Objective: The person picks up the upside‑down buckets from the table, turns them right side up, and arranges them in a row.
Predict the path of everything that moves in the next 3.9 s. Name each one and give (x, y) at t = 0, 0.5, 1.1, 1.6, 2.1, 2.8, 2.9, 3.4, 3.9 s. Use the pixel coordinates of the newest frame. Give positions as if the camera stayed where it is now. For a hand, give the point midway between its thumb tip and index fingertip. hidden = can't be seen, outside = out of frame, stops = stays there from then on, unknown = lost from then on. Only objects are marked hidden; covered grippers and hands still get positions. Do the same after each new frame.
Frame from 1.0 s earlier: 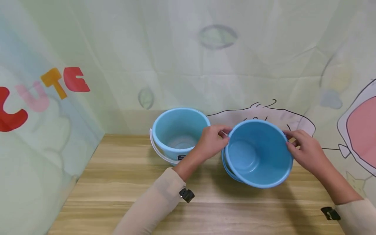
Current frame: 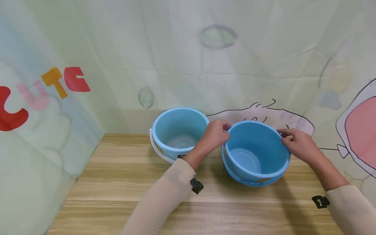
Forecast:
blue bucket with blue handle: (256, 153) (254, 153) (254, 153) (255, 153) (254, 153) (253, 151) (253, 150) (252, 147) (250, 144)
left hand: (223, 130) (222, 129) (222, 131) (225, 140) (224, 141) (222, 140) (222, 140) (220, 137) (221, 135)
right hand: (269, 135) (267, 133) (270, 136) (273, 142) (271, 145) (271, 144) (270, 144) (268, 140) (267, 138)

